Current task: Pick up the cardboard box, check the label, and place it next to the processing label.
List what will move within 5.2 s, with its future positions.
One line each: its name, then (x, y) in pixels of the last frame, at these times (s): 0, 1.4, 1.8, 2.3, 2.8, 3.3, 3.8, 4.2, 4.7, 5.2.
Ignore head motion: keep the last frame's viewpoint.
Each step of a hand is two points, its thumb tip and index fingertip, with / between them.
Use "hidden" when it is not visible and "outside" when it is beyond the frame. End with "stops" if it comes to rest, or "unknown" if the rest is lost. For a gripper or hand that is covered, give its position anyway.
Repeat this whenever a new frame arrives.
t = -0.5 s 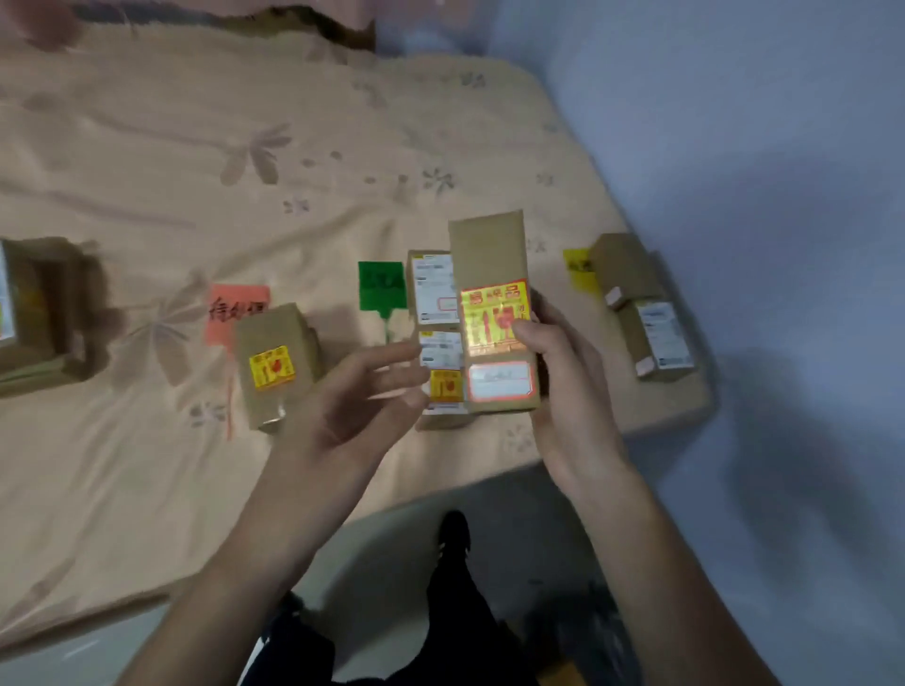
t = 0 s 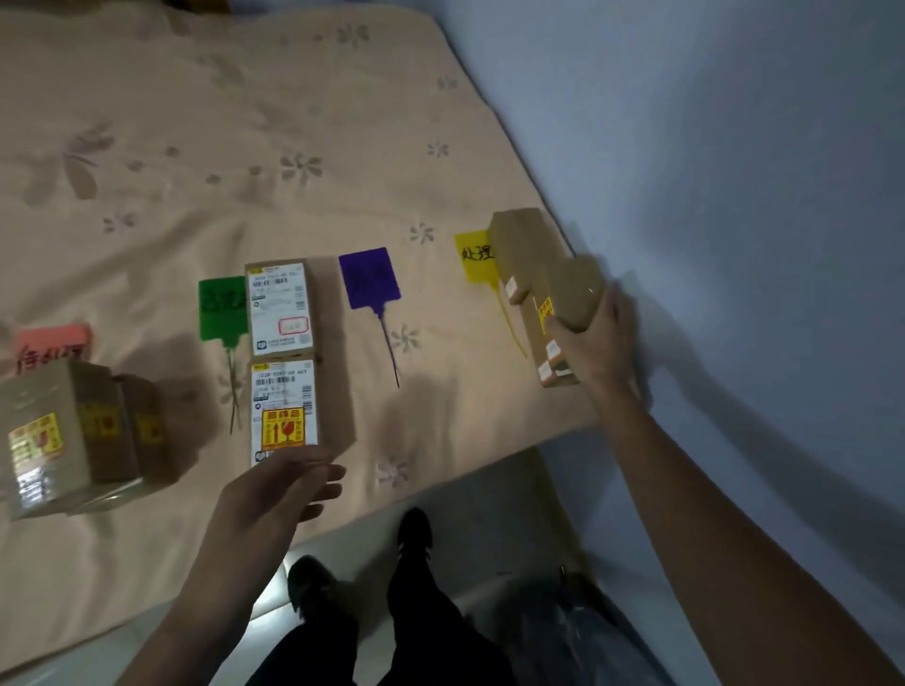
small cardboard box marked 4-2-2005: hidden outside outside (24, 309) (452, 330) (478, 326) stops
left hand: (317, 473)/(334, 462) outside outside outside (241, 445)/(269, 437) outside outside outside outside outside
right hand: (545, 313)/(611, 284) outside outside outside/(15, 270) (419, 350)/(470, 296) (245, 310)/(231, 267) outside outside outside outside

